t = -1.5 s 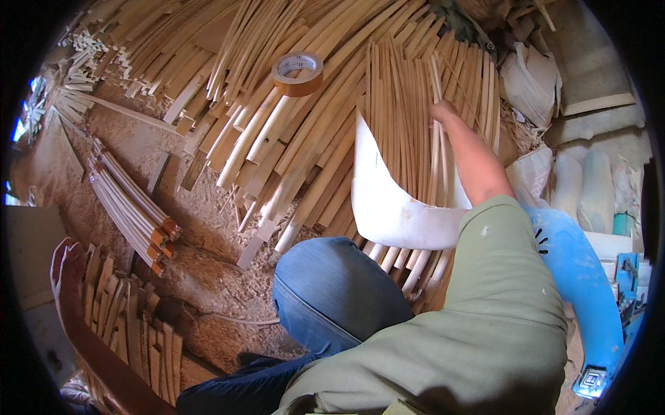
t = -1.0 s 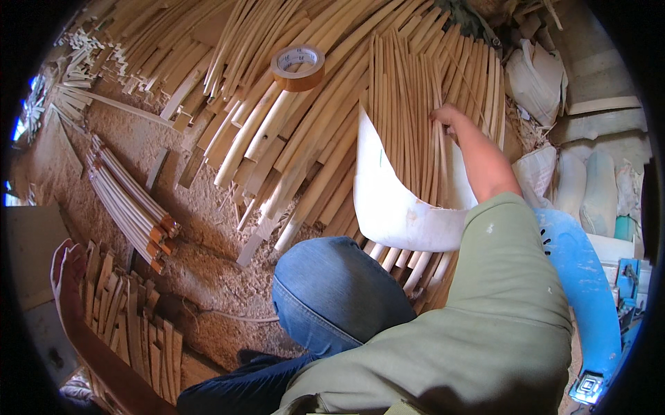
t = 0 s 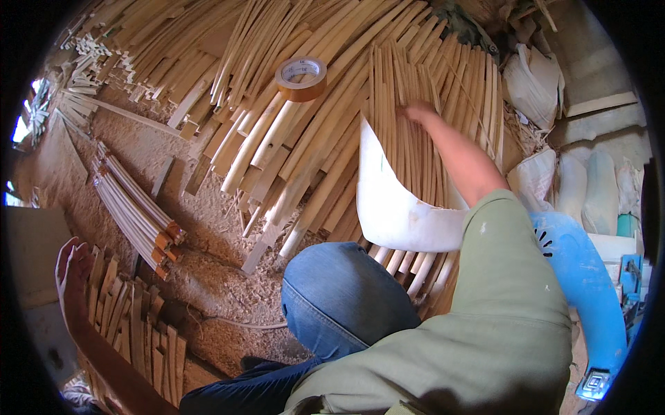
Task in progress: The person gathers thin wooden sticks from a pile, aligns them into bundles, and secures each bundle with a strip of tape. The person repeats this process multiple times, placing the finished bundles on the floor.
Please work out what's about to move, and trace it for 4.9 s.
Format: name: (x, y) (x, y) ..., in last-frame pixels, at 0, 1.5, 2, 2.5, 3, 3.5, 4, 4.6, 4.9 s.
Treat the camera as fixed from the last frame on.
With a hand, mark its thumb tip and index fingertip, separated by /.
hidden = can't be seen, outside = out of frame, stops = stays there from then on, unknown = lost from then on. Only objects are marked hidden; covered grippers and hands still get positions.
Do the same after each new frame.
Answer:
bundle of thin wooden sticks: (418, 130) (417, 113) (448, 76) (96, 203) (121, 296) (109, 283) (110, 302) (101, 317) (102, 318)
left hand: (71, 252)/(74, 240) (70, 244)/(75, 230) (61, 252)/(67, 233) (44, 306)/(41, 286) (150, 315)/(138, 306) (126, 295)/(118, 295) (116, 314)/(108, 308) (103, 315)/(105, 300) (106, 315)/(104, 302)
right hand: (392, 108)/(408, 107) (401, 115)/(413, 112) (434, 65)/(441, 64) unknown

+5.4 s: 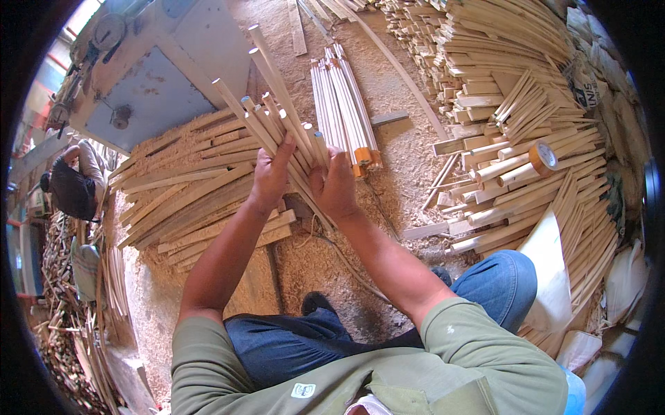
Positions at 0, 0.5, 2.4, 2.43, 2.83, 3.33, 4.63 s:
bundle of thin wooden sticks: (289, 143) (290, 147) (281, 147) (281, 148) (282, 150) (290, 145) (272, 154)
small bunch of thin wooden sticks: hidden (316, 158) (440, 73) (446, 66) (513, 97) (509, 106) hidden
left hand: (287, 134)/(300, 128) (287, 137)/(299, 127) (305, 153)/(301, 148) (305, 153)/(301, 148) (306, 155)/(299, 150) (320, 154)/(314, 150) (309, 167)/(301, 156)
right hand: (318, 166)/(324, 148) (310, 162)/(319, 148) (421, 71)/(419, 76) (425, 63)/(424, 68) (505, 87)/(505, 87) (509, 109)/(521, 106) (302, 166)/(290, 143)

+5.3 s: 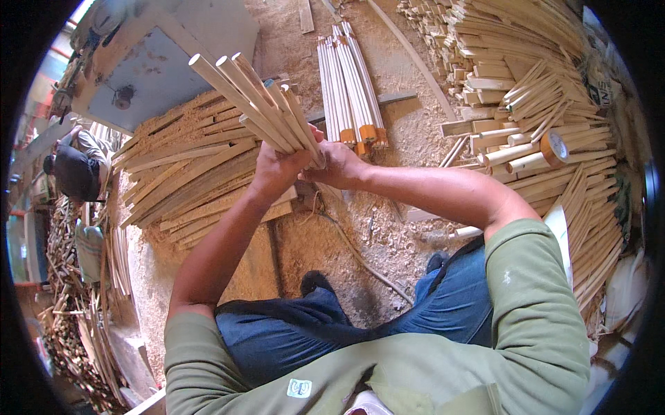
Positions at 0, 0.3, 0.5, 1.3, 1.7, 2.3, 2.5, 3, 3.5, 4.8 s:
bundle of thin wooden sticks: (279, 127) (271, 124) (268, 126) (265, 125) (264, 125) (262, 120) (260, 118) (265, 119) (252, 141) (261, 125)
single thin wooden stick: hidden hidden hidden hidden hidden hidden hidden hidden (326, 126) (301, 124)
left hand: (311, 150)/(313, 129) (301, 149)/(307, 122) (299, 147)/(304, 119) (304, 142)/(306, 116) (307, 145)/(309, 113) (309, 133)/(305, 124) (307, 129)/(303, 123) (304, 129)/(308, 110) (282, 147)/(293, 128) (297, 131)/(293, 122)
right hand: (302, 176)/(301, 143) (304, 160)/(305, 136) (306, 154)/(305, 134) (309, 144)/(306, 137) (306, 139)/(309, 128) (305, 141)/(301, 133) (304, 143)/(299, 137) (305, 163)/(304, 145) (314, 136)/(315, 127) (301, 141)/(294, 126)

